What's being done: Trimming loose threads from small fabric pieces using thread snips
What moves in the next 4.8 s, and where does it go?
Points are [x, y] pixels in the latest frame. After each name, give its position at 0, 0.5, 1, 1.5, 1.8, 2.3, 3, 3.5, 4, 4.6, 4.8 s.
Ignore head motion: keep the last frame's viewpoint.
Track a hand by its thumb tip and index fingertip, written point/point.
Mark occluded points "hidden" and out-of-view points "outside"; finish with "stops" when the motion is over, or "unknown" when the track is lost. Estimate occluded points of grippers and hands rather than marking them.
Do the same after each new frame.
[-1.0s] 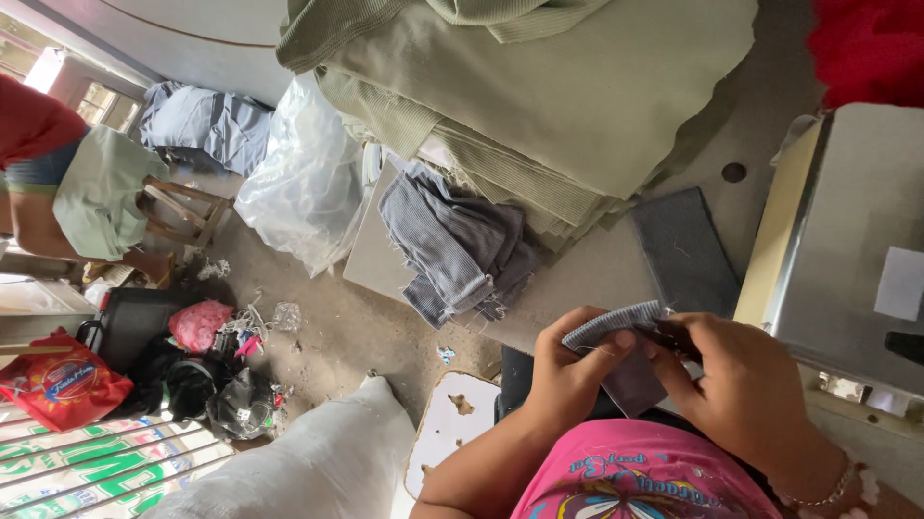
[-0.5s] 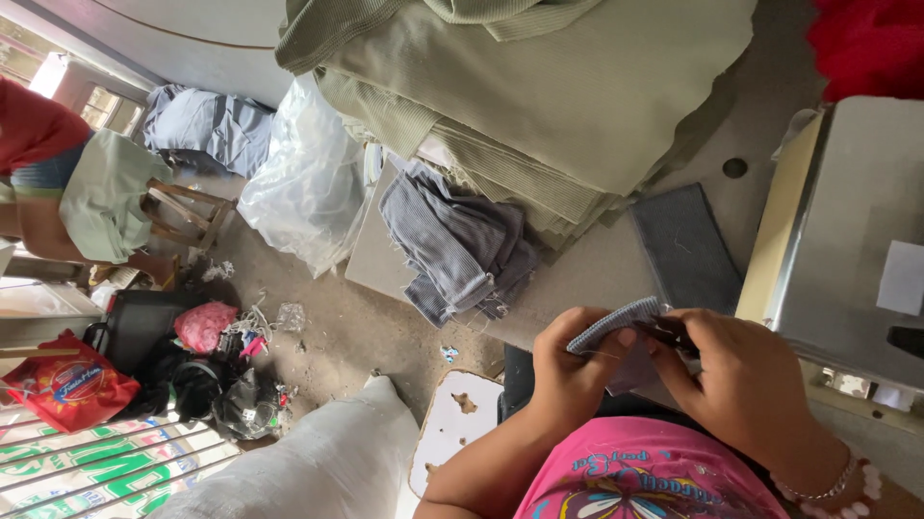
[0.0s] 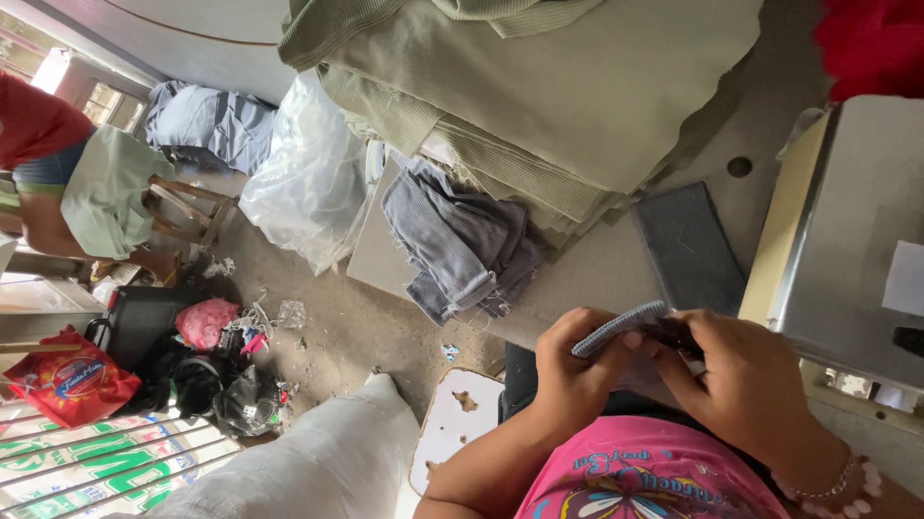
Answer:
small gray ribbed fabric piece: [627, 334] [625, 338] [629, 340] [627, 339] [648, 350] [636, 336] [638, 335] [660, 349] [631, 336] [645, 373] [575, 329]
dark metal thread snips: [671, 337] [672, 336] [677, 343] [729, 403] [707, 378] [678, 345] [675, 343] hidden hidden [728, 341] [877, 331]
left hand: [634, 336]/[628, 338] [633, 334]/[628, 333] [638, 339]/[631, 343] [627, 313]/[616, 321] [645, 350]/[635, 346] [628, 340]/[626, 337] [633, 340]/[631, 345] [648, 350]/[645, 345] [629, 341]/[627, 338] [648, 353]/[639, 353] [564, 314]/[557, 312]
right hand: [654, 350]/[671, 326] [654, 348]/[669, 326] [652, 357]/[666, 339] [688, 393]/[723, 376] [678, 326]/[679, 324] [657, 357]/[677, 338] [649, 359]/[658, 342] [668, 369]/[682, 364] [659, 336]/[657, 322] [695, 354]/[697, 367] [812, 326]/[799, 337]

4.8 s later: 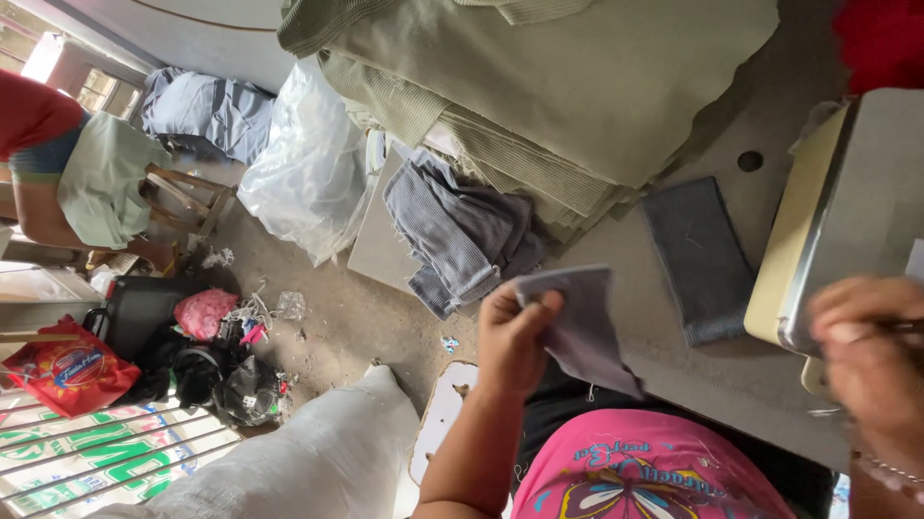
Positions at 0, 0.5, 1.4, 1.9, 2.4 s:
small gray ribbed fabric piece: [580, 323] [637, 347] [651, 336] stops
dark metal thread snips: [892, 329] [714, 384] [668, 405] [699, 392] [723, 398]
left hand: [569, 308]/[563, 305] [607, 335]/[608, 338] [616, 337]/[615, 347] [591, 337]/[607, 336] [595, 338]/[607, 329]
right hand: [825, 322]/[811, 333] [667, 364]/[659, 351] [660, 366]/[646, 350] [661, 355]/[653, 340] [694, 386]/[685, 388]

